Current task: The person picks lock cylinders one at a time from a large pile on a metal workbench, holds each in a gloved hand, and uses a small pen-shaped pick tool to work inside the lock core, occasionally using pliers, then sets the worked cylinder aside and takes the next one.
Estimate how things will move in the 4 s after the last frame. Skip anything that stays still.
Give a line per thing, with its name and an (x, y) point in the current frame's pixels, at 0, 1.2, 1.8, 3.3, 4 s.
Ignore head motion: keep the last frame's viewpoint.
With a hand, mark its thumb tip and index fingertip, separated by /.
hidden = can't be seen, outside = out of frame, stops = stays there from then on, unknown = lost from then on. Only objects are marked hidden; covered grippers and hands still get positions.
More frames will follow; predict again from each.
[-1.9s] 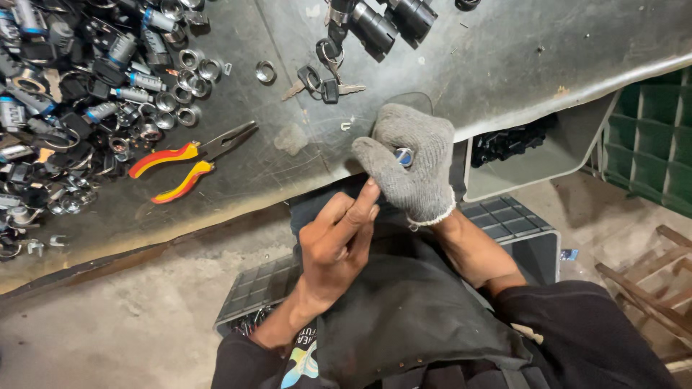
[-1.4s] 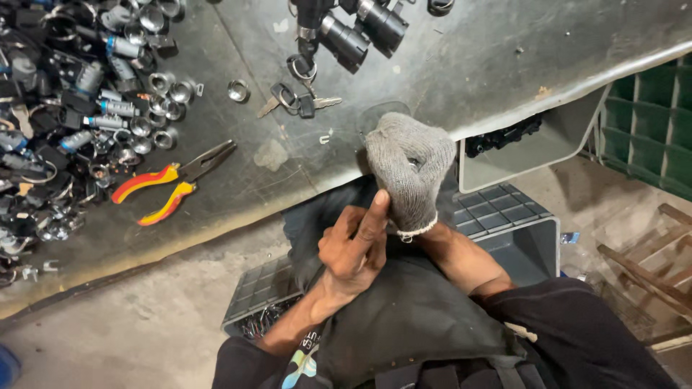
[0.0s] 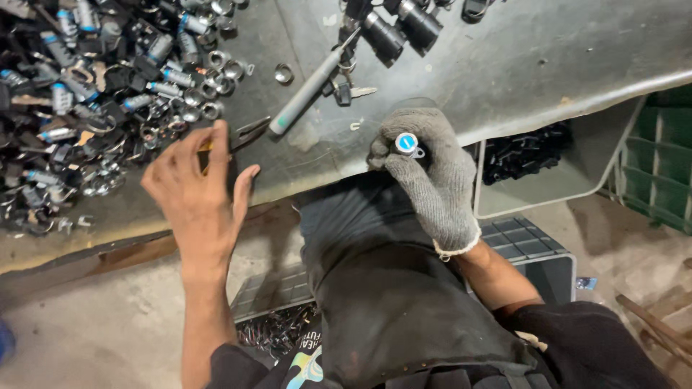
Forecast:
red and yellow needle-nose pliers: (218, 147) (173, 129) (313, 240) (345, 219) (319, 267)
black lock cylinder with blue face: (409, 146) (415, 166) (406, 191) (411, 231) (464, 299)
chrome lock cap ring: (407, 143) (415, 161) (404, 186) (405, 229) (398, 294)
left hand: (254, 163)/(219, 123) (222, 137)/(182, 112) (298, 258)/(335, 211) (300, 199)/(291, 206) (304, 268)/(258, 287)
right hand: (382, 160)/(388, 130) (391, 175)/(386, 154) (389, 198)/(387, 178) (391, 246)/(402, 241) (458, 323)/(452, 316)

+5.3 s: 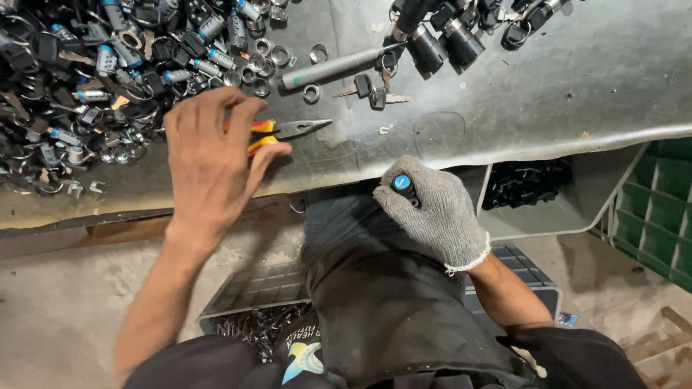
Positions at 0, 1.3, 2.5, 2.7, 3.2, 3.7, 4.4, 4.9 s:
gray pen-shaped pick tool: (335, 66) (294, 160) (368, 217) (374, 216) (383, 218) (389, 204) (328, 185) (319, 184)
black lock cylinder with blue face: (404, 186) (428, 194) (431, 200) (434, 197) (438, 200) (427, 198) (428, 198) (433, 204)
pair of black-headed keys on a ring: (371, 92) (371, 92) (409, 196) (414, 201) (423, 201) hidden hidden hidden
left hand: (290, 150)/(258, 109) (322, 153)/(307, 143) (393, 203)/(407, 192) (400, 203)/(409, 192) (405, 206)/(418, 193) (416, 197)/(418, 180) (323, 178)/(325, 143) (316, 178)/(309, 164)
right hand: (377, 194)/(390, 184) (407, 200)/(428, 172) (430, 185)/(428, 186) (440, 176)/(435, 178) (454, 174)/(437, 182) (435, 175)/(420, 177) (407, 208)/(411, 165) (410, 201)/(414, 176)

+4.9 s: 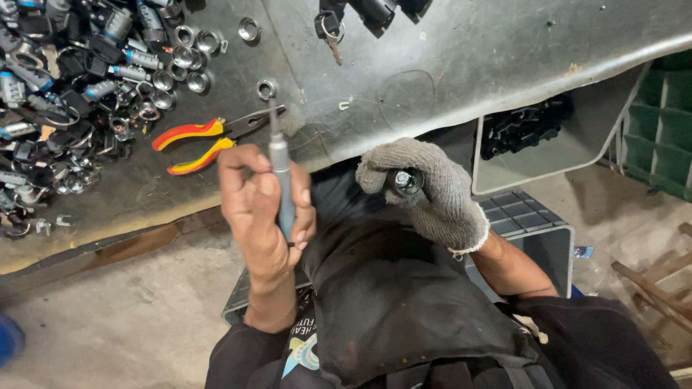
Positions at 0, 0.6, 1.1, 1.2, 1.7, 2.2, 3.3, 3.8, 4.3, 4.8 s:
gray pen-shaped pick tool: (282, 178) (471, 384) (286, 179) (273, 171) (290, 191) (316, 241) (329, 227) (323, 225) (329, 220) (332, 216)
black lock cylinder with blue face: (405, 182) (402, 191) (424, 187) (424, 182) (405, 192) (399, 186) (398, 181) (395, 189) stops
left hand: (270, 176)/(263, 161) outside/(447, 309) (271, 192)/(259, 165) (269, 192)/(252, 161) (331, 291)/(282, 189) (336, 259)/(330, 207) (361, 222)/(333, 195) (361, 216)/(331, 194) (364, 210)/(336, 191) (368, 208)/(341, 192)
right hand: (383, 182)/(378, 155) (381, 193)/(383, 161) (403, 187)/(405, 151) (403, 190)/(406, 152) (392, 201)/(380, 167) (384, 187)/(380, 148) (383, 191)/(380, 150) (377, 198)/(372, 162) stops

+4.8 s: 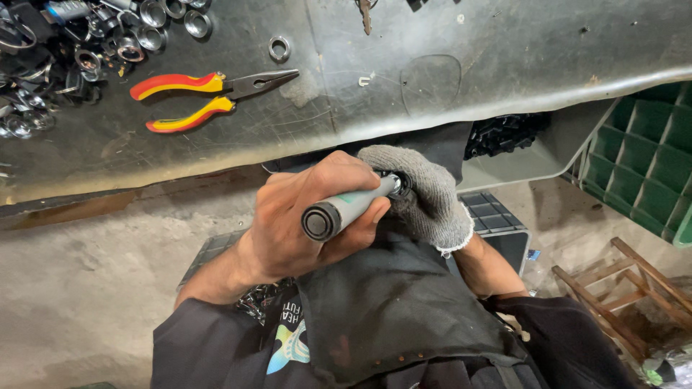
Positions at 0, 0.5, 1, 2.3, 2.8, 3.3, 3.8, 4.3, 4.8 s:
gray pen-shaped pick tool: (350, 205) (350, 191) (337, 214) (211, 176) (252, 235) (296, 199) (266, 139) (438, 54) (446, 1)
black lock cylinder with blue face: (397, 185) (392, 212) (395, 194) hidden (503, 200) hidden hidden hidden hidden
left hand: (387, 201)/(366, 182) (377, 198)/(355, 185) (368, 222)/(353, 199) (215, 170)/(221, 163) (275, 227)/(263, 213) (321, 187)/(307, 183) (310, 122)/(288, 115) (480, 49)/(461, 39) outside
right hand: (383, 193)/(375, 153) (382, 222)/(362, 196) (397, 203)/(375, 171) (398, 198)/(401, 166) (492, 192)/(520, 176) (521, 376)/outside outside outside outside

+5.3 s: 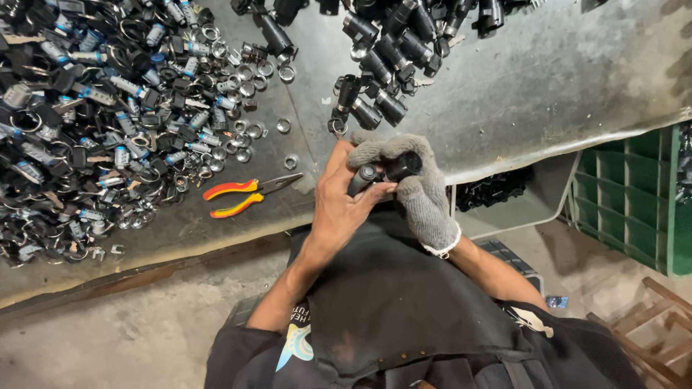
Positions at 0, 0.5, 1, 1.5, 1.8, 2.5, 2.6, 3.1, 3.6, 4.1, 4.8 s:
gray pen-shaped pick tool: (363, 178) (354, 195) (319, 206) (254, 190) (265, 217) (288, 260) (291, 272) (318, 274) (355, 248) (365, 233) (367, 234)
black lock cylinder with blue face: (403, 166) (404, 177) (457, 143) (397, 172) (381, 195) (372, 226) (372, 231) (374, 223) (400, 208) stops
pair of black-headed keys on a ring: hidden (378, 187) (353, 186) (333, 149) stops
left hand: (396, 182)/(378, 158) (385, 197)/(376, 187) (345, 193)/(337, 190) (273, 175)/(285, 187) (178, 229)/(250, 216) (202, 302)/(280, 281) (216, 318)/(288, 291) (274, 318)/(323, 291) (346, 266)/(355, 232) (364, 243)/(362, 218) (363, 245)/(363, 220)
right hand: (406, 178)/(392, 147) (411, 178)/(399, 158) (474, 151)/(450, 127) (392, 190)/(407, 165) (371, 206)/(364, 181) (362, 234)/(357, 225) (360, 237)/(355, 228) (349, 223)/(355, 224) (383, 207)/(385, 206) (381, 210)/(388, 200) (378, 200)/(380, 199)

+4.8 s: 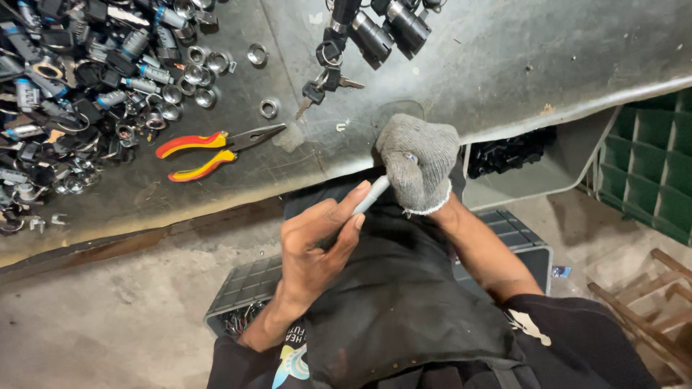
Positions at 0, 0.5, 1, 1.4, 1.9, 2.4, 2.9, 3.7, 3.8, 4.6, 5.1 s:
gray pen-shaped pick tool: (365, 201) (348, 205) (353, 191) (359, 184) (373, 189) (367, 185) (380, 192) (402, 184) (403, 182) (396, 178) (355, 173)
black lock cylinder with blue face: (412, 159) (401, 151) (393, 151) (399, 147) (418, 155) (397, 143) (418, 167) (442, 140) (443, 142) (444, 142) (403, 140)
left hand: (360, 215)/(360, 182) (359, 202)/(356, 173) (352, 202)/(352, 168) (359, 199)/(361, 161) (374, 206)/(375, 166) (361, 204)/(365, 164) (376, 206)/(380, 169) (397, 195)/(400, 167) (396, 195)/(398, 168) (387, 191)/(389, 161) (359, 181)/(359, 154)
right hand: (382, 154)/(385, 153) (375, 141)/(379, 145) (351, 148)/(374, 150) (361, 135)/(372, 140) (386, 150)/(390, 147) (370, 160)/(385, 137) (382, 167)/(390, 161) (403, 117)/(406, 129) (408, 111)/(408, 127) (404, 108)/(406, 134) (377, 163)/(369, 152)

